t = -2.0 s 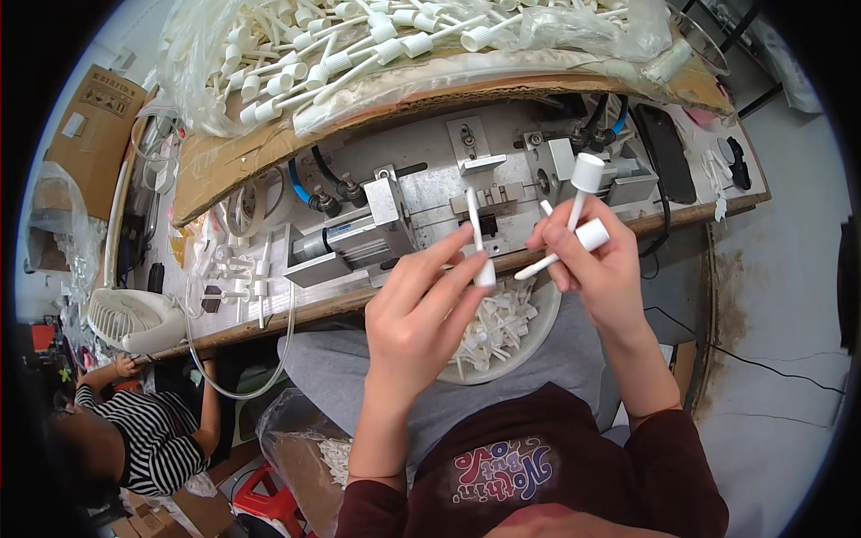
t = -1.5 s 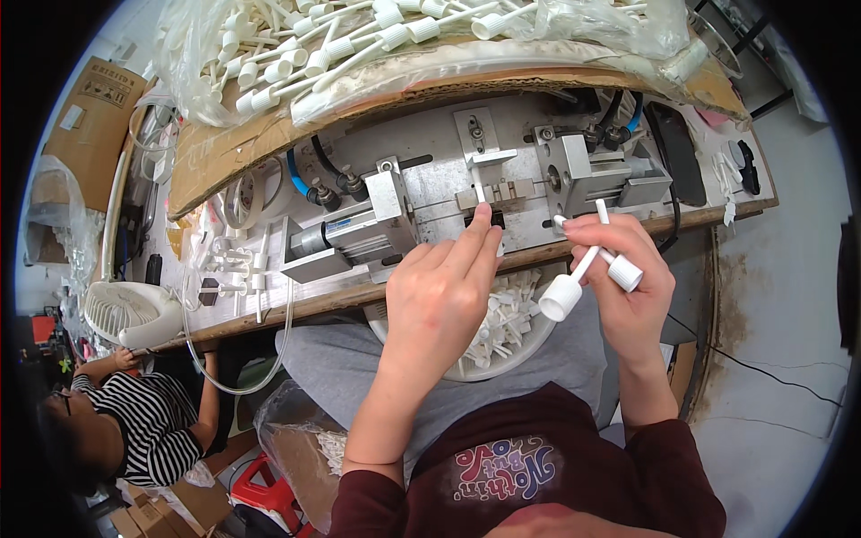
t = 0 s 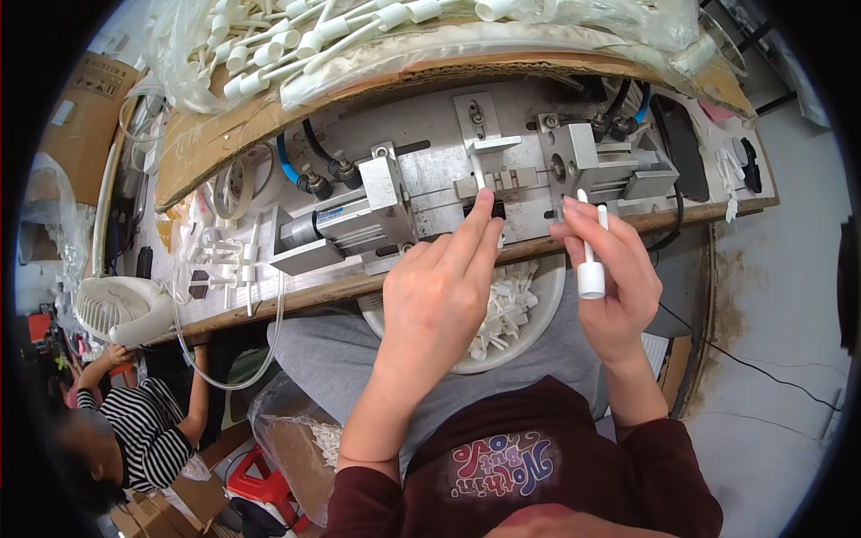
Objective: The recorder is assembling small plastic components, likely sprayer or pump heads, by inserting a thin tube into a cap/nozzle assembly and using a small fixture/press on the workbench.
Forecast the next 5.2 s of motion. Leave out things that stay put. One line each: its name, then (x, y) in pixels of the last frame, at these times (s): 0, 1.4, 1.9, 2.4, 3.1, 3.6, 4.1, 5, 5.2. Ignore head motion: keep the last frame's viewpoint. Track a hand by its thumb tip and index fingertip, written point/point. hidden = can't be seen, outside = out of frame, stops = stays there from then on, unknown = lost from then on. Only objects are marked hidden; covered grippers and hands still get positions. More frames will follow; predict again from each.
white plastic cap with stem: (589, 256) (480, 199) hidden hidden hidden hidden hidden hidden hidden
white plastic cap with stem: (604, 223) (582, 272) (676, 215) (721, 177) hidden hidden hidden hidden hidden
white plastic cap with stem: hidden hidden hidden hidden hidden hidden (480, 11) (480, 216) (481, 199)
white plastic cap with stem: hidden hidden hidden hidden hidden hidden hidden (609, 267) (617, 283)
left hand: (480, 260)/(488, 222) (513, 286)/(509, 250) unknown
right hand: (571, 242)/(566, 209) (581, 258)/(556, 249) (686, 220)/(681, 200) (725, 177)/(726, 181) (641, 91)/(646, 81) (389, 34)/(375, 22) (445, 8)/outside (543, 240)/(529, 220) (556, 243)/(552, 219)

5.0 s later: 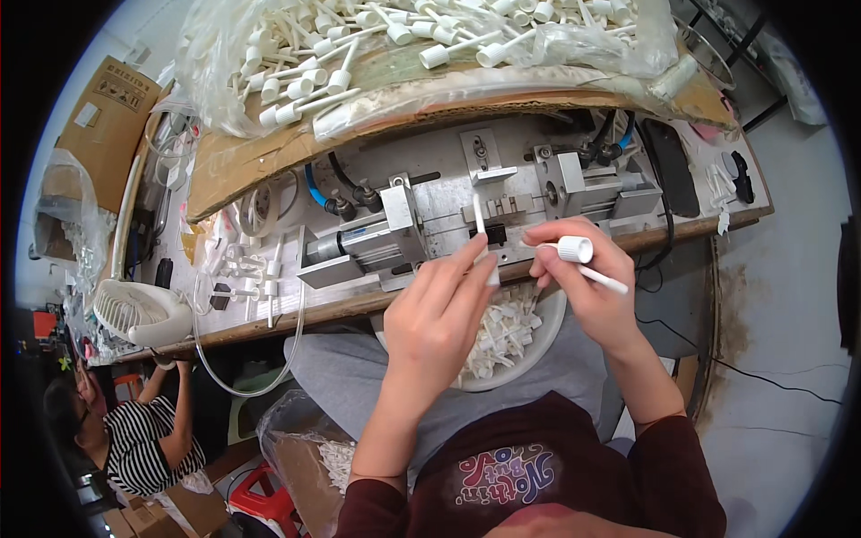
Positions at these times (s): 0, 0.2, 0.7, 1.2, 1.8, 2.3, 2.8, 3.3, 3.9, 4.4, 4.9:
white plastic cap with stem: (562, 249) (572, 258) (562, 273) (492, 237) (485, 219) hidden hidden hidden hidden hidden hidden
white plastic cap with stem: (599, 278) (606, 292) (572, 316) (606, 267) (579, 271) (483, 229) (485, 212) (487, 209) hidden hidden hidden
white plastic cap with stem: hidden hidden hidden hidden hidden hidden hidden hidden (490, 297) (484, 215) (488, 230)
white plastic cap with stem: hidden hidden hidden hidden hidden hidden hidden outside (556, 259) (586, 236) (559, 272)
white plastic cap with stem: hidden hidden hidden hidden hidden hidden hidden outside (580, 251) (612, 246) (581, 295)
white plastic cap with stem: hidden hidden hidden hidden hidden hidden hidden outside (603, 231) (635, 270) (597, 323)
left hand: (488, 290)/(495, 263) (485, 274)/(489, 249) (506, 286)/(506, 257) (497, 284)/(499, 253) (517, 293)/(517, 258) (494, 284)/(494, 258) (496, 269)/(496, 246) (499, 269)/(498, 246) (484, 334)/(479, 285) (494, 271)/(496, 245) (531, 315)/(522, 268)
right hand: (539, 257)/(526, 240) (551, 259)/(546, 238) (553, 284)/(552, 250) (569, 257)/(556, 243) (578, 263)/(556, 255) (459, 51)/(452, 4) (443, 39)/(419, 15) outside (549, 265)/(523, 237) (566, 241)/(579, 212) (559, 290)/(556, 253)

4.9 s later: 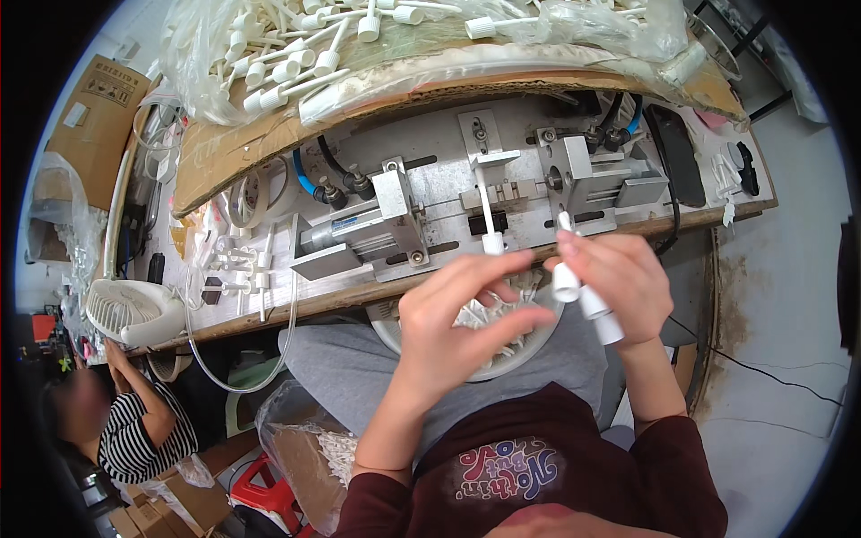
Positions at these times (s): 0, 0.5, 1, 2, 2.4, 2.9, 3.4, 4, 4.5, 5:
white plastic cap with stem: (565, 264) (490, 228) (485, 204) hidden hidden hidden hidden hidden hidden hidden
white plastic cap with stem: (588, 289) (564, 269) (561, 279) (484, 203) (483, 203) hidden hidden hidden hidden hidden
white plastic cap with stem: (604, 319) (588, 306) (594, 321) (629, 293) (565, 243) (487, 214) (485, 223) hidden hidden hidden
left hand: (534, 309)/(525, 260) (499, 278)/(497, 249) (496, 260)/(494, 230) (490, 259)/(494, 233) (496, 259)/(496, 229) (508, 374)/(506, 342) (509, 370)/(511, 324) (501, 362)/(505, 325) (508, 363)/(509, 326) (506, 371)/(499, 331)
right hand: (564, 282)/(563, 244) (553, 277)/(551, 238) (556, 284)/(557, 250) (603, 375)/(615, 211) (541, 296)/(565, 259) (501, 265)/(501, 244) (461, 217)/(474, 180) (370, 23)/outside (411, 7)/outside outside

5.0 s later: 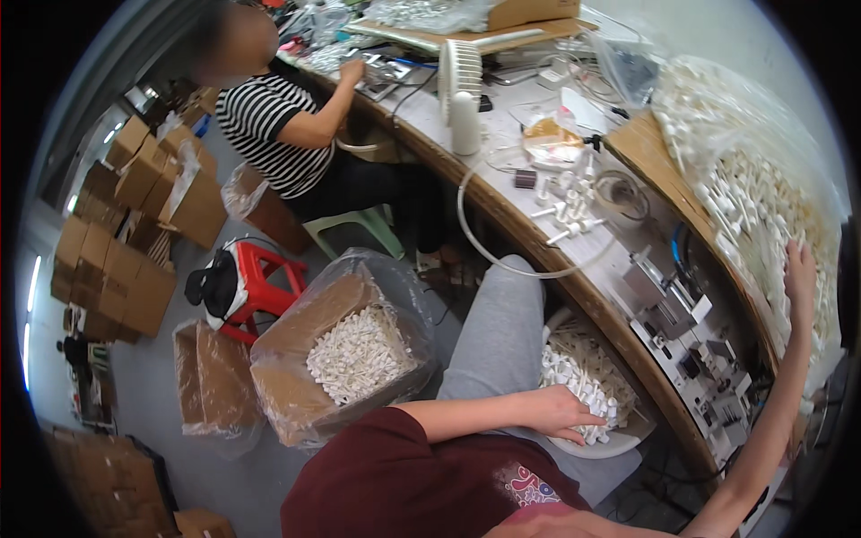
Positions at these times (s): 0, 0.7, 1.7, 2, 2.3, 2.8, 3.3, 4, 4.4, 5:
white plastic cap with stem: hidden (678, 400) (678, 378) (688, 369) (700, 357) (700, 350) (695, 358) (696, 357) hidden hidden
white plastic cap with stem: hidden hidden (714, 409) (704, 416) (704, 426) (693, 428) (682, 430) (680, 426) (681, 412) (697, 357)
left hand: (577, 444)/(601, 420) (657, 417)/(682, 394) (652, 413)/(668, 394) (662, 404)/(677, 387) (675, 392)/(687, 375) (669, 380)/(684, 370) (668, 383)/(685, 373) (671, 386)/(686, 372) (659, 428)/(681, 417) (670, 385)/(688, 371)
right hand: (788, 239)/(785, 251) (694, 400)/(684, 411) (708, 402)/(697, 412) (716, 411)/(695, 419) (718, 420)/(694, 428) (701, 424)/(672, 442) (699, 429)/(660, 442) (705, 424)/(663, 436) (697, 413)/(664, 413) (697, 430)/(708, 403)

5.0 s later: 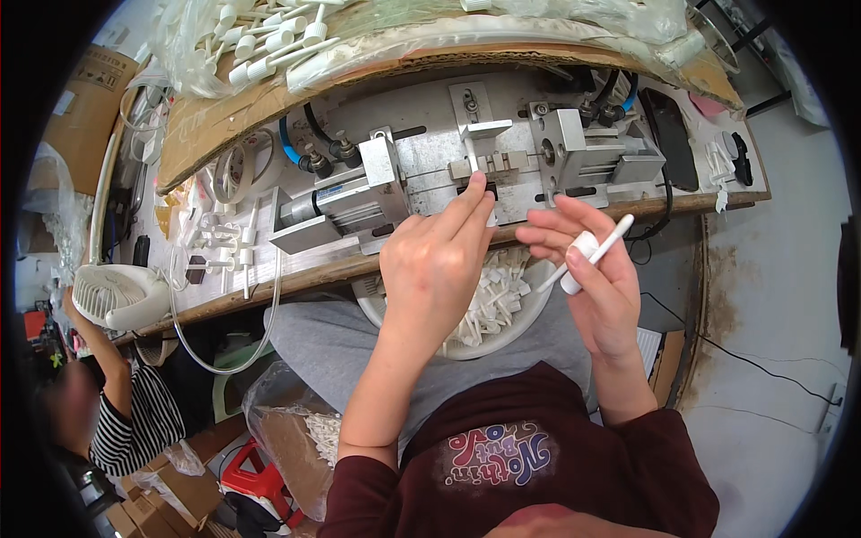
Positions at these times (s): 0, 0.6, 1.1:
white plastic cap with stem: (596, 254) (482, 235) (475, 169)
white plastic cap with stem: (570, 260) (547, 311) (593, 260)
left hand: (485, 233)/(483, 200) (530, 299)/(524, 261) (489, 228)/(490, 202)
right hand: (572, 249)/(555, 196) (529, 301)/(498, 248) (609, 239)/(564, 238)

